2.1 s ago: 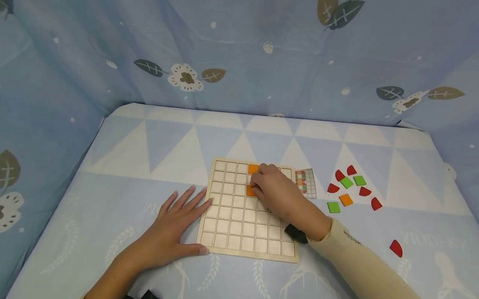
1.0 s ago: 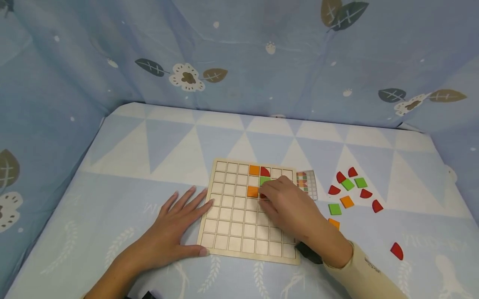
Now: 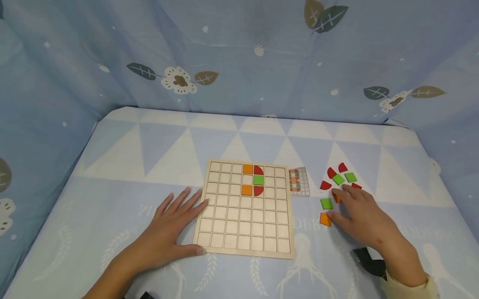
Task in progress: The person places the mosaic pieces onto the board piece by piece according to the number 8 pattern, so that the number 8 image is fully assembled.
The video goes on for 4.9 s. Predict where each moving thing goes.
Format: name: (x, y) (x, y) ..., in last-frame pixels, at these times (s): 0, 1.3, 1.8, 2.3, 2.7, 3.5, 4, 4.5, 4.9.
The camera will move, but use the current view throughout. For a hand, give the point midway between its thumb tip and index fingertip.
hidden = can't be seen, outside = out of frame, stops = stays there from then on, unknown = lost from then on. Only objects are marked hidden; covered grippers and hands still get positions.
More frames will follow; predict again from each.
green square tile: (350, 177) (350, 177) (350, 177) (350, 177) (349, 182) (349, 194) (351, 197) (338, 195) (320, 200)
red quarter-circle tile: (356, 186) (357, 189) (355, 196) (338, 196) stops
right hand: (329, 205) (353, 198) (350, 198) (345, 184) (343, 186) (343, 195) (347, 201) (339, 194) (321, 200)

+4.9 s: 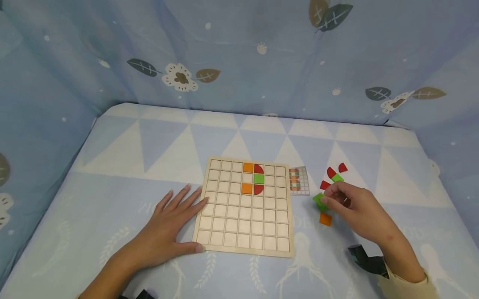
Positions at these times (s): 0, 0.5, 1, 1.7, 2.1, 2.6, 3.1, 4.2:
green square tile: (320, 200) (279, 196) (255, 187) (238, 177) stops
right hand: (322, 200) (282, 197) (256, 187) (238, 177) (234, 176) (240, 181) (304, 187) (337, 203)

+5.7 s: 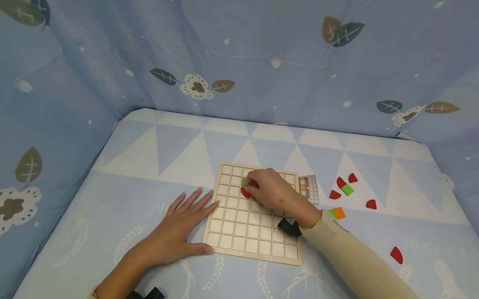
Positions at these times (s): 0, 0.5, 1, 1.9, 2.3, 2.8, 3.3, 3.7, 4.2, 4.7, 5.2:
red quarter-circle tile: (335, 195) (335, 195) (335, 195) (335, 195) (334, 197) (337, 201) (337, 200) (340, 199) (338, 199) (289, 179) (250, 168)
right hand: (244, 190) (243, 194) (249, 193) (333, 197) (332, 201) (334, 206) (336, 205) (338, 196) (336, 196) (288, 179) (248, 167)

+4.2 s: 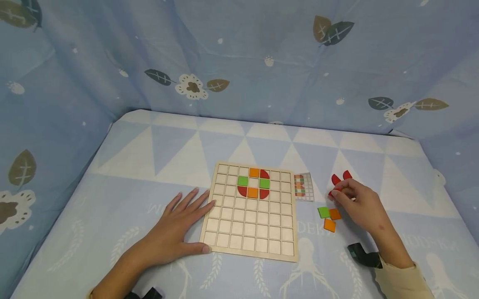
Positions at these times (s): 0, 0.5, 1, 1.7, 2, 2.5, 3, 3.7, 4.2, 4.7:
red quarter-circle tile: (332, 195) (284, 176) (246, 166) (242, 173) stops
right hand: (331, 193) (283, 177) (243, 166) (239, 172) (241, 174) (272, 196) (264, 202) (308, 206) (328, 213) (332, 216)

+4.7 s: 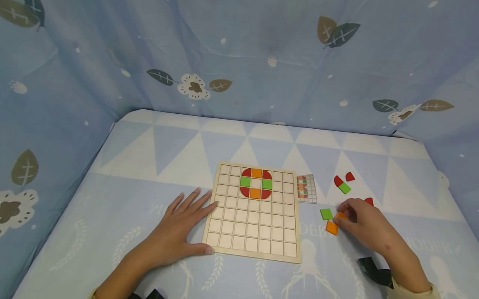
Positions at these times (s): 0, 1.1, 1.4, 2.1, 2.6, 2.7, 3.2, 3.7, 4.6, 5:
orange square tile: (339, 218) (332, 209) (316, 208) (261, 197) (253, 205) stops
right hand: (334, 218) (330, 211) (314, 210) (261, 199) (252, 202) (252, 203) (255, 207) (256, 210) (316, 216) (319, 217)

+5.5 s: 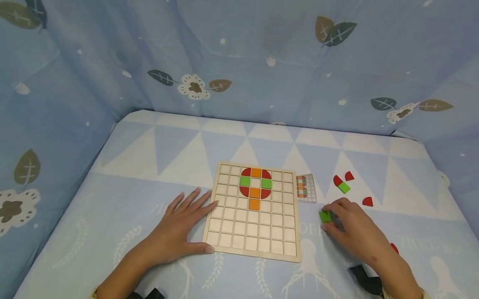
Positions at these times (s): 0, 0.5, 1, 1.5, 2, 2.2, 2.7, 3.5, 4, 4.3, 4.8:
red quarter-circle tile: (367, 202) (367, 202) (367, 202) (367, 202) (367, 206) (367, 209) (347, 205) (273, 204) (265, 205) stops
right hand: (320, 222) (321, 225) (328, 230) (363, 207) (368, 211) (368, 213) (347, 209) (274, 208) (267, 207) stops

